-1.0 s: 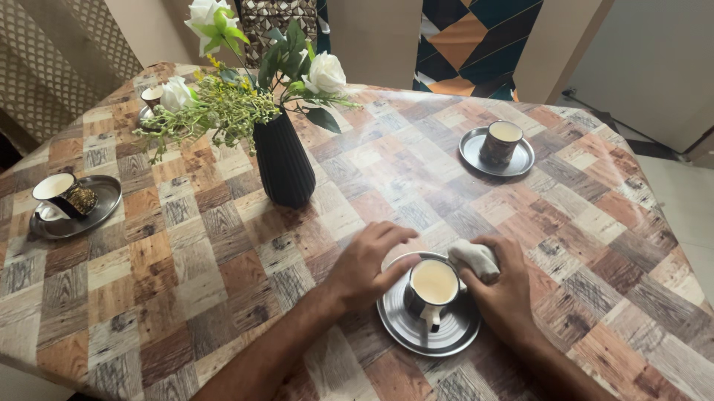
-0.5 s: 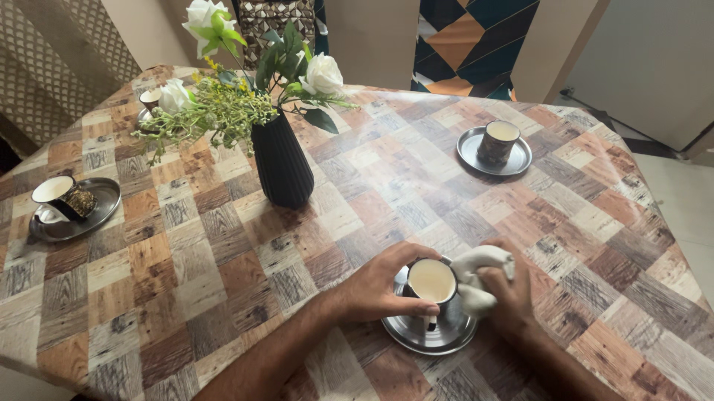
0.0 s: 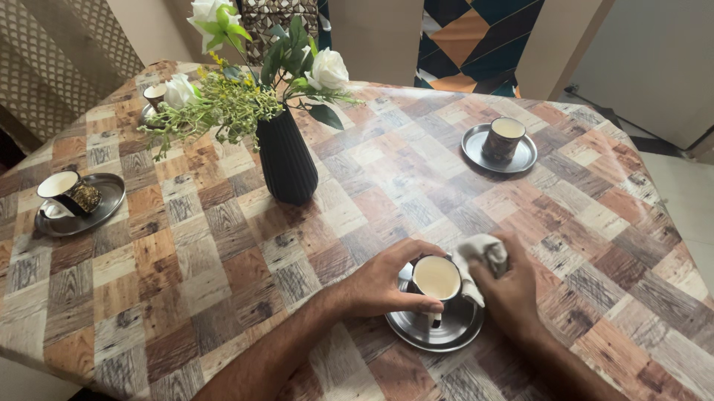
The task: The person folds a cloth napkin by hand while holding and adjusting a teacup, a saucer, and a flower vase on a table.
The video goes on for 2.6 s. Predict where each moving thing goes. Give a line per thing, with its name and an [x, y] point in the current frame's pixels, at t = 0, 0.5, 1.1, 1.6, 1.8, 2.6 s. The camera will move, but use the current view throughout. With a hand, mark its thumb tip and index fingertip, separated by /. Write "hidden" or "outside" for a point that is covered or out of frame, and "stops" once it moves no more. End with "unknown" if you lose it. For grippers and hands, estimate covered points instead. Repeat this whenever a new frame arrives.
white cloth napkin: [479, 262] [487, 299] [437, 277] [405, 227] [401, 237] [396, 271]
left hand: [442, 311]/[445, 255] [438, 310]/[443, 253] [433, 276]/[432, 251] [386, 220]/[389, 220] [394, 233]/[387, 229] [391, 271]/[403, 261]
right hand: [472, 259]/[478, 245] [506, 276]/[489, 276] [456, 282]/[454, 259] [447, 295]/[448, 247] [445, 297]/[446, 252] [441, 291]/[441, 250]

